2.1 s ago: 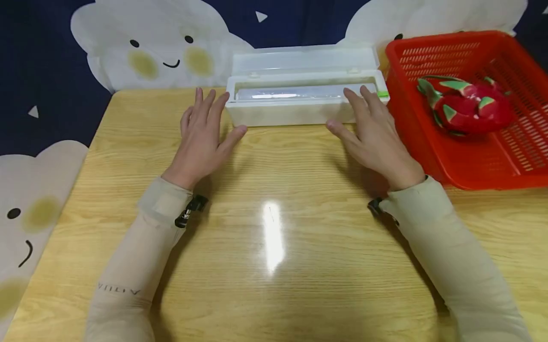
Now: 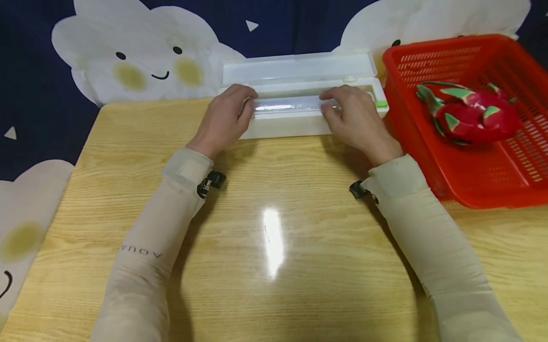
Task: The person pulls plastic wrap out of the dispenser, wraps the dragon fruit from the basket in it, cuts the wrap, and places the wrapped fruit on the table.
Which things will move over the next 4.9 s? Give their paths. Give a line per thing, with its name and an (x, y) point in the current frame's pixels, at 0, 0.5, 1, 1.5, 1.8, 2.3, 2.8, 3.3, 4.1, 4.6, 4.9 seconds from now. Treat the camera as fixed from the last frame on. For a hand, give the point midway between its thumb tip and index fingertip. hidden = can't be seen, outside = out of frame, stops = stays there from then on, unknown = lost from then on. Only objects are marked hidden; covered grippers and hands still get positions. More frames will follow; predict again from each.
clear plastic wrap: (291, 106) (294, 106) (296, 107) (295, 107) (296, 107) (297, 108) stops
left hand: (257, 99) (262, 104) (264, 109) (263, 107) (263, 105) (262, 103) (265, 109) stops
right hand: (324, 101) (326, 105) (326, 104) (326, 104) (326, 103) (329, 104) (330, 103) (330, 102) (331, 103) (336, 101) (338, 102)

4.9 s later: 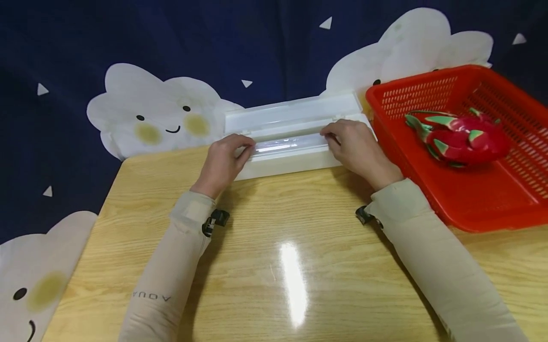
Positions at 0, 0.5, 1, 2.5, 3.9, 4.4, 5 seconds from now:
clear plastic wrap: (291, 144) (289, 144) (290, 143) (287, 145) (289, 155) (289, 160) (290, 161)
left hand: (257, 147) (254, 147) (256, 146) (249, 151) (245, 167) (242, 173) (243, 179)
right hand: (326, 135) (325, 134) (324, 134) (326, 139) (331, 156) (332, 162) (333, 166)

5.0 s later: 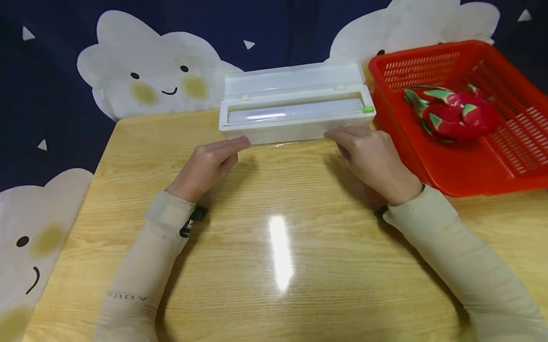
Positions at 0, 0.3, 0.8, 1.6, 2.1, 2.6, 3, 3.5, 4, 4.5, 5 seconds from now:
clear plastic wrap: (292, 131) (292, 133) (292, 135) (292, 137) (292, 141) (293, 142) (291, 145) (292, 147) stops
left hand: (245, 147) (245, 150) (246, 153) (246, 158) (247, 164) (248, 170) (245, 173) (248, 176) (247, 180) (246, 182) (247, 187)
right hand: (334, 138) (333, 140) (333, 144) (334, 149) (334, 154) (336, 159) (336, 163) (337, 167) (340, 171) (339, 173) (339, 179)

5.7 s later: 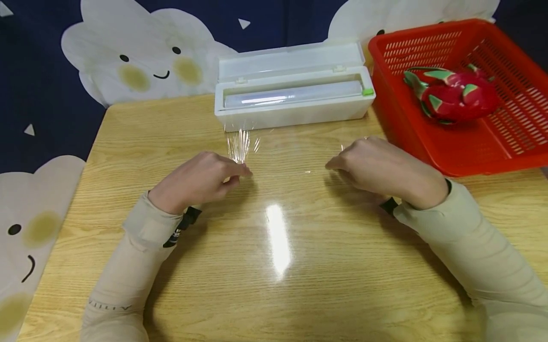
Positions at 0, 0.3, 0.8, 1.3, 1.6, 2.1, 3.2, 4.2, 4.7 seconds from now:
clear plastic wrap: (293, 139) (293, 141) (294, 143) (295, 144) (295, 144) (296, 147) (297, 153) (298, 157) (297, 159)
left hand: (244, 179) (244, 181) (243, 187) (245, 190) (244, 194) (237, 201) (240, 210) (251, 221) (252, 221)
right hand: (338, 171) (340, 175) (342, 180) (342, 185) (342, 189) (345, 191) (340, 200) (341, 205) (352, 201)

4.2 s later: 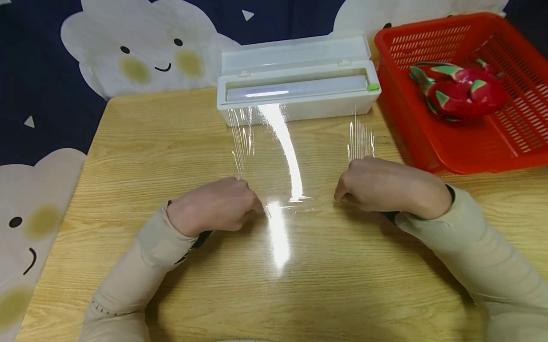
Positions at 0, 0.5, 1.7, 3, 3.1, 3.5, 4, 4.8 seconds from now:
clear plastic wrap: (301, 153) (301, 155) (303, 158) stops
left hand: (254, 217) (254, 217) (257, 225) (247, 236) (247, 236) (246, 235) (256, 232) (267, 230)
right hand: (344, 203) (356, 199) (354, 210) (355, 212) (356, 212) (355, 216) (347, 216) (352, 212)

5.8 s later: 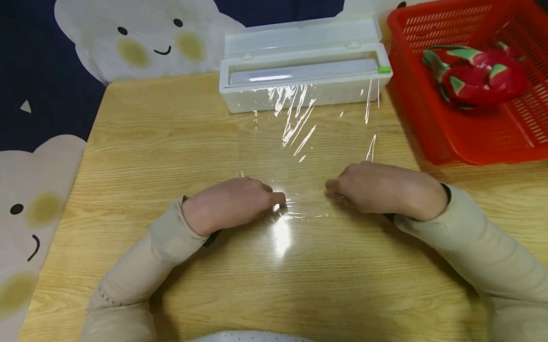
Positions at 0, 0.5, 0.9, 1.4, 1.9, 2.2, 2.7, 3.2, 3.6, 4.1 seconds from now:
right hand: (345, 201) (339, 200) (344, 200) (333, 201) (340, 187) (351, 180) (362, 189) (343, 181) (342, 161) (366, 123)

